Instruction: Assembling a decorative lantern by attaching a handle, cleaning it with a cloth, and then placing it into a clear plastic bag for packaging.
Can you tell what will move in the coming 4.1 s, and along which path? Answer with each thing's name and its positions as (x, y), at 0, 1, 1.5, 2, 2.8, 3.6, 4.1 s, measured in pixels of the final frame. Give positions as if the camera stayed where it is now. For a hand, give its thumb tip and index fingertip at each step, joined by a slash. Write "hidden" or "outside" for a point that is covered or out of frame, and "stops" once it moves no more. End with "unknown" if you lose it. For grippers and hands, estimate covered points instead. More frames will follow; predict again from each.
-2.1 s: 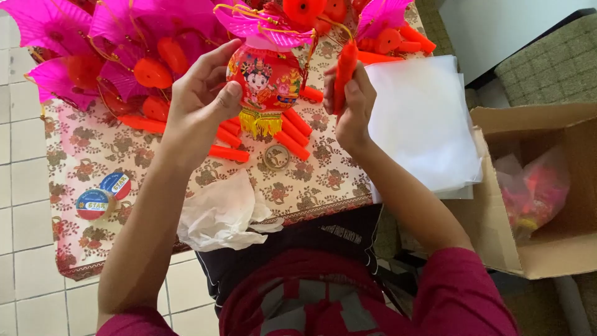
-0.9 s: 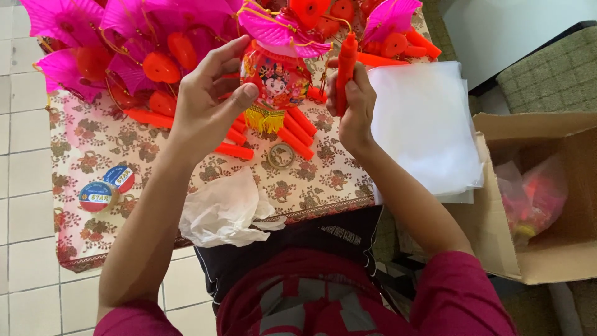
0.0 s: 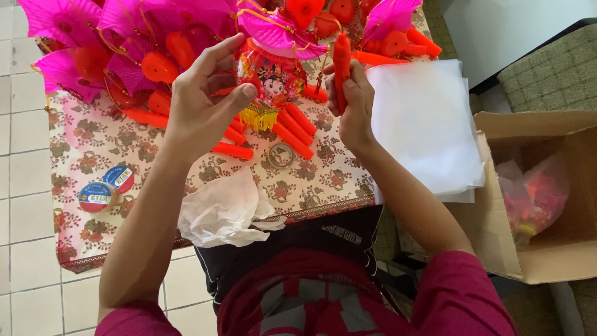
red lantern with pink roof and yellow tassel: (272, 73) (244, 68) (253, 79) (258, 84) (253, 106) (242, 118) (253, 149)
orange tube handle: (341, 67) (335, 67) (324, 75) (329, 71) (330, 67) (314, 79) (303, 102)
left hand: (255, 85)/(238, 36) (189, 58)/(250, 51) (231, 93)/(236, 40) (235, 93)/(245, 46) (258, 123)/(249, 73) (250, 133)/(222, 106) (283, 118)/(268, 60)
right hand: (345, 80)/(326, 74) (342, 79)/(323, 88) (329, 89)/(318, 92) (337, 84)/(323, 92) (336, 76)/(320, 85) (321, 89)/(309, 82) (306, 108)/(304, 96)

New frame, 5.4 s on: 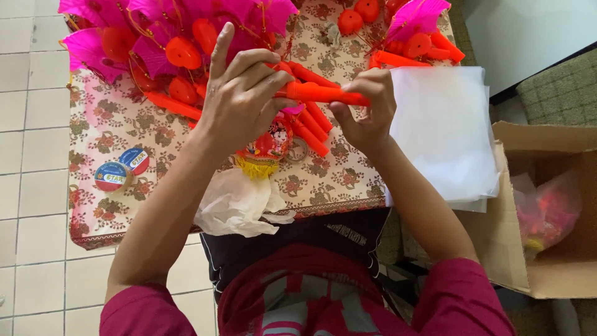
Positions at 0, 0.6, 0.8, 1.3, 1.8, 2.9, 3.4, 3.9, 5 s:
left hand: (294, 87)/(291, 78) (291, 85)/(289, 77) (297, 87)/(290, 72) (296, 88)/(290, 76) (290, 82)/(291, 77) (300, 92)/(285, 82) (304, 93)/(287, 88) (294, 87)/(301, 80) (279, 83)/(293, 77)
right hand: (335, 105)/(346, 88) (346, 102)/(352, 80) (340, 101)/(344, 74) (340, 101)/(338, 80) (335, 101)/(328, 82) (325, 92)/(329, 83) (329, 86)/(327, 82) (314, 102)/(313, 82) (323, 110)/(339, 79)

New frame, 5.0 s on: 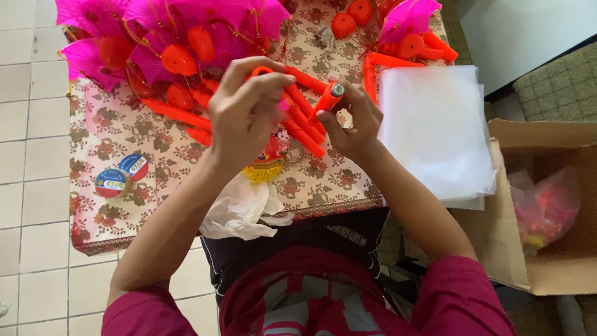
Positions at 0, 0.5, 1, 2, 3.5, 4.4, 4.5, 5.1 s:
orange tube handle: (326, 104) (305, 105) (282, 73) (296, 83) (279, 50) (259, 36) (280, 41) (344, 90)
small blue battery: (337, 90) (319, 114) (327, 115) (289, 151) stops
small blue battery: hidden hidden hidden hidden (347, 90) (294, 149) stops
left hand: (274, 86)/(288, 81) (309, 110)/(311, 98) (281, 78)/(281, 63) (279, 89)/(298, 72) (262, 65)/(257, 60) (250, 60)/(253, 65) (267, 71)/(266, 70) (275, 120)/(299, 76)
right hand: (320, 112)/(334, 82) (307, 130)/(314, 100) (325, 107)/(331, 106) (313, 112)/(318, 93) (368, 78)/(363, 91) (304, 180)/(303, 145) (326, 123)/(317, 123) (337, 97)/(329, 85)

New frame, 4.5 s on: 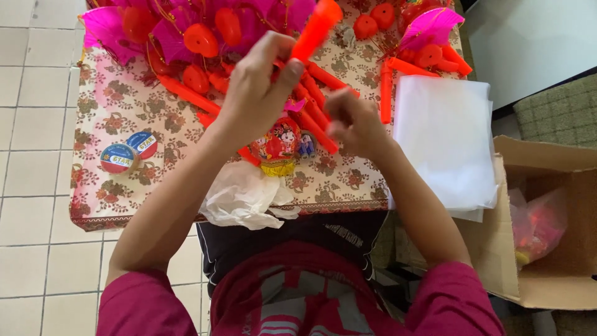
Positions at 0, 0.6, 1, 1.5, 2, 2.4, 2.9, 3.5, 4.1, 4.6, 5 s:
orange tube handle: (314, 34) (371, 89) (347, 88) (346, 87) (343, 94) (341, 90) (346, 86) (347, 82) (345, 77) (343, 78) (343, 87)
left hand: (297, 62)/(296, 60) (297, 113)/(327, 70) (304, 87)/(307, 66) (310, 82)/(313, 67) (308, 87)/(313, 74) (300, 79)/(308, 68) (306, 80)/(309, 67) (306, 80)/(309, 65) (304, 74)/(306, 60) (302, 71)/(304, 58) (302, 76)/(309, 67)
right hand: (342, 122)/(334, 120) (363, 95)/(355, 83) (343, 96)/(349, 71) (345, 91)/(350, 76) (366, 100)/(361, 90) (359, 96)/(363, 88) (378, 92)/(382, 85) (381, 90)/(373, 85) (383, 87)/(380, 78) (373, 91)/(369, 77) (386, 90)/(355, 96)

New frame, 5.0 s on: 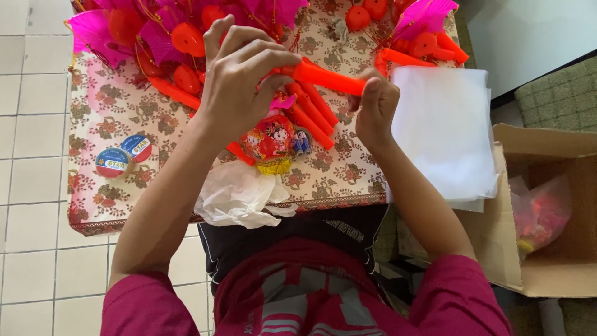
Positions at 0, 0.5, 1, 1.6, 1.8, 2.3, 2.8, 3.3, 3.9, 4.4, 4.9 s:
red lantern with pink roof and yellow tassel: (269, 136) (269, 136) (269, 136) (267, 129) (270, 103) (312, 64) (303, 60) (295, 85) (267, 59) (265, 37) (274, 33)
orange tube handle: (333, 80) (334, 79) (338, 70) (341, 67) (340, 58) (344, 51) (374, 29) (330, 55) (309, 15) outside hidden
crumpled white cloth: (240, 195) (240, 195) (240, 195) (240, 195) (240, 195) (240, 195) (240, 195) (240, 195) (240, 195) (238, 199) (344, 121)
left hand: (290, 71)/(296, 62) (291, 70)/(298, 68) (283, 62)/(236, 14) (244, 104)/(245, 96) (246, 63)/(246, 65) (293, 66)/(264, 1) (284, 69)/(297, 40) (254, 68)/(292, 65) (231, 65)/(265, 37) (223, 51)/(269, 37) (259, 89)/(275, 56)
right hand: (377, 81)/(346, 90) (365, 77)/(356, 87) (378, 66)/(371, 98) (383, 62)/(357, 89) (372, 62)/(345, 88) (370, 67)/(351, 72) (387, 51)/(354, 69) (338, 87)/(327, 118) (330, 105)/(333, 125) (266, 200)/(245, 189) (381, 119)/(369, 107)

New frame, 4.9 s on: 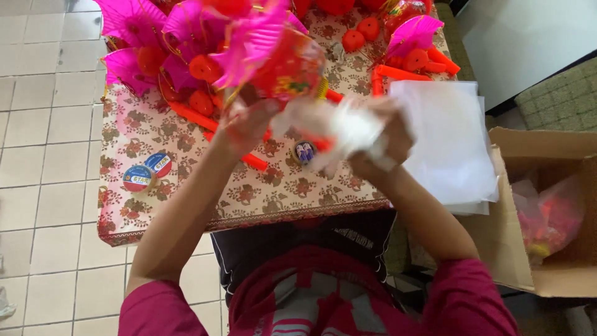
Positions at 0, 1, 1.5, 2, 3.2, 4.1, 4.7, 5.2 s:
red lantern with pink roof and yellow tassel: (278, 58) (319, 90) (313, 89) (325, 106) (330, 100) (301, 100) (303, 115) (318, 118)
orange tube handle: hidden hidden hidden hidden hidden (333, 47) (346, 60) (353, 68)
crumpled white cloth: (343, 131) (377, 79) (353, 87) (373, 73) (364, 117) (319, 153) (348, 140) (360, 128)
left hand: (267, 105)/(280, 77) (320, 127)/(314, 95) (320, 121)/(315, 96) (313, 127)/(321, 98) (313, 123)/(321, 78) (275, 117)/(311, 79) (276, 135)/(302, 93) (283, 135)/(310, 102)
right hand: (378, 128)/(365, 117) (364, 83)/(367, 76) (357, 100)/(363, 68) (375, 83)/(367, 64) (363, 136)/(366, 108) (318, 159)/(313, 143) (332, 152)/(342, 133) (358, 131)/(353, 121)

